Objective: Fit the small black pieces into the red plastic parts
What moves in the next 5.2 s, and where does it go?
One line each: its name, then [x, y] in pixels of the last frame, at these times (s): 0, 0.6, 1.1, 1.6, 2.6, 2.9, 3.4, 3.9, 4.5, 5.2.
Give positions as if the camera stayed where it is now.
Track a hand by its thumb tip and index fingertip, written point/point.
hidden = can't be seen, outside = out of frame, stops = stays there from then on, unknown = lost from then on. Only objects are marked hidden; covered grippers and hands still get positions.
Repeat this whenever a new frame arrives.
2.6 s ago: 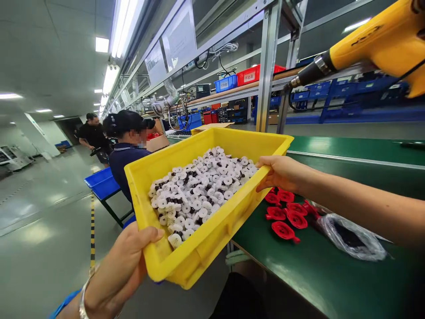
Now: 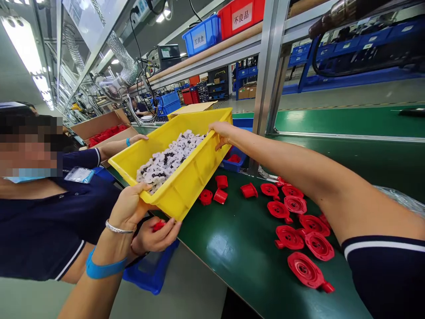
yellow bin of white parts: [176, 164] [208, 135] stops
red plastic part with spout: hidden hidden outside outside outside outside outside [392, 245] [313, 210] [314, 221]
red plastic part with spout: [306, 270] [306, 270] [306, 270] [306, 270] [253, 202] stops
red plastic part with spout: [319, 245] [319, 245] [319, 245] [319, 245] [271, 201] [265, 202] stops
red plastic part with spout: [290, 237] [290, 237] [290, 237] [290, 237] [255, 189] [249, 189] stops
clear bag of black pieces: [376, 244] [376, 244] [376, 244] [376, 244] [376, 244] [376, 244] [376, 244] [376, 244] [376, 244] [353, 204]

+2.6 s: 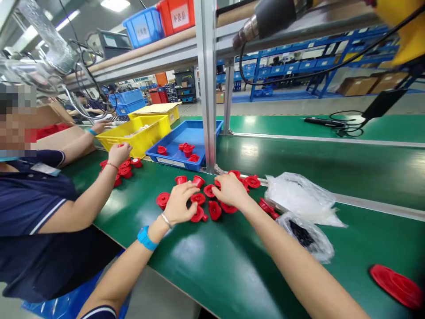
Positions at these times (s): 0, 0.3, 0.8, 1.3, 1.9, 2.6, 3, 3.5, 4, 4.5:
red plastic part with spout: [396, 285] [396, 285] [396, 285] [337, 231] [275, 213] [281, 220] [282, 245] [280, 237] [289, 214] [291, 212]
red plastic part with spout: [197, 214] [254, 189] stops
red plastic part with spout: [214, 210] [264, 186] stops
red plastic part with spout: [199, 198] [256, 178] stops
clear bag of black pieces: [304, 237] [304, 237] [304, 237] [304, 237] [304, 237] [308, 200] [310, 222] [306, 216] [316, 197] [315, 204]
left hand: [272, 208]/[277, 193] [260, 207]/[263, 192] [255, 200]/[255, 187] [357, 300]/[378, 298] [365, 263]/[360, 256] [355, 269]/[356, 251] [356, 267]/[354, 252] [348, 271]/[354, 254] [344, 244]/[345, 232] [371, 198]/[370, 199]
right hand: [292, 190]/[294, 187] [270, 188]/[273, 181] [280, 185]/[277, 178] outside [382, 253]/[373, 258] [381, 229]/[376, 230] [379, 232]/[384, 238] [379, 233]/[377, 231] [387, 233]/[388, 209] [406, 222]/[399, 220]

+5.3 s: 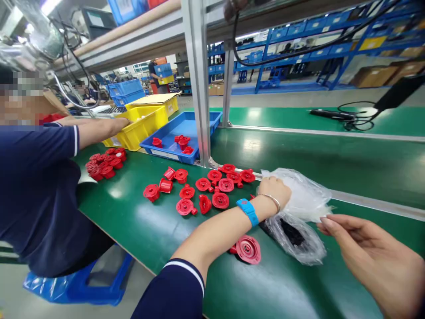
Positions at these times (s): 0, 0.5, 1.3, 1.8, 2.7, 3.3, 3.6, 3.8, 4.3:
small white piece: hidden [291, 204] [264, 217] [263, 215] [265, 210] [259, 191] [254, 187] [248, 188] [257, 225]
left hand: [362, 192]/[359, 194] [375, 206]/[374, 210] [343, 260]/[333, 253] [337, 255]/[332, 255] [336, 247]/[334, 248] [319, 220]/[314, 220] [311, 212]/[308, 213] [308, 209]/[306, 210] [330, 242]/[326, 246]
right hand: [403, 222]/[407, 223] [389, 224]/[395, 223] [348, 255]/[344, 254] [345, 257]/[338, 253] [348, 252]/[342, 246] [378, 242]/[372, 240] [344, 239]/[337, 240] [317, 229]/[314, 231] [330, 227]/[329, 230]

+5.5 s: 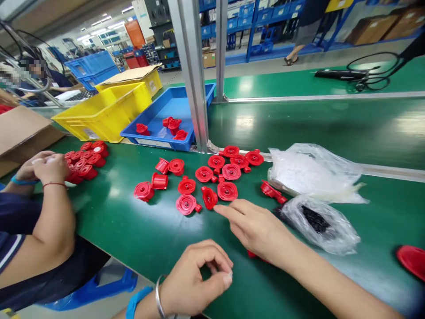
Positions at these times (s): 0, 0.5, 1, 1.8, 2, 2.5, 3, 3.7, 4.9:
red plastic part with spout: [209, 198] [215, 210] [218, 211] [212, 196] stops
small white piece: [230, 276] [220, 250] [223, 251] [224, 242] [223, 243] [224, 253] [229, 251] [227, 244] [224, 247]
small black piece: hidden hidden hidden [247, 227] [246, 228] [235, 237] hidden hidden [249, 219]
left hand: [308, 280]/[309, 281] [279, 244]/[282, 247] [284, 248]/[287, 249] [292, 250]/[296, 254] [292, 248]/[294, 253] [299, 256]/[302, 258] [307, 262]/[308, 265] [302, 259]/[303, 263] [303, 259]/[304, 260]
right hand: [313, 219]/[294, 211] [301, 220]/[292, 219] [302, 221]/[290, 217] [322, 232]/[317, 215] [323, 233]/[320, 217] [316, 240]/[311, 232] [319, 251]/[301, 229] [315, 250]/[306, 251] [341, 232]/[337, 228]

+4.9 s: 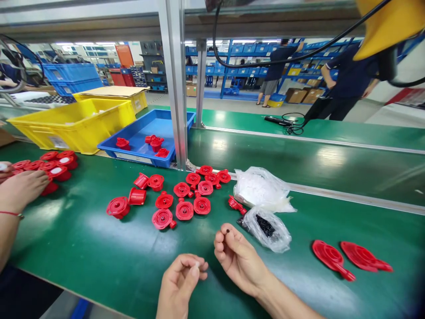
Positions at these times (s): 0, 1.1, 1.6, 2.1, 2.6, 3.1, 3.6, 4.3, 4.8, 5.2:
small white piece: [197, 265] outside outside outside outside [242, 251] [253, 245] [259, 232] stops
small black piece: [228, 231] hidden hidden hidden hidden [247, 253] [260, 247] [268, 233] stops
left hand: [276, 267]/[276, 270] [245, 290]/[248, 290] [241, 305]/[244, 298] [241, 303]/[246, 298] [243, 295]/[247, 290] [340, 281]/[326, 277] [335, 272]/[325, 274] [331, 270]/[322, 276] [326, 272]/[319, 280] [325, 273]/[322, 281]
right hand: [305, 235]/[303, 234] [205, 237]/[205, 239] [207, 234]/[207, 240] [200, 234]/[203, 234] [212, 233]/[214, 234] [341, 281]/[340, 280] [339, 276]/[336, 265] [339, 274]/[334, 267] [338, 277]/[332, 267] [339, 278]/[335, 271]

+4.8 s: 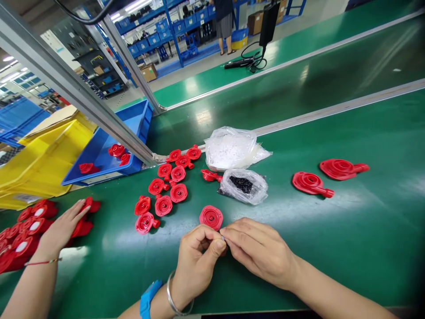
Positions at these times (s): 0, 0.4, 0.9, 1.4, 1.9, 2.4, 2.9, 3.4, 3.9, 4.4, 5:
red plastic part with spout: [211, 218] [211, 218] [211, 218] [211, 218] [211, 218] [211, 218] [211, 218] [211, 218] [223, 236] [227, 248] [228, 254]
small white piece: [222, 238] [222, 240] [226, 241] [224, 241] [226, 245] [227, 247] [226, 246] [230, 245] [232, 236] hidden hidden
left hand: [301, 243]/[299, 251] [300, 244]/[302, 250] [301, 247]/[303, 251] [299, 245]/[301, 250] [299, 246]/[302, 250] [296, 247]/[301, 247] [297, 246]/[300, 249] [304, 249]/[300, 242] [299, 242]/[294, 220] [306, 254]/[301, 222] [307, 259]/[308, 228]
right hand: [311, 243]/[300, 238] [311, 244]/[301, 242] [311, 243]/[301, 244] [311, 247]/[300, 244] [309, 245]/[301, 245] [311, 246]/[300, 244] [311, 248]/[301, 242] [314, 244]/[306, 241] [313, 232]/[305, 228] [311, 237]/[304, 235] [310, 244]/[305, 247]

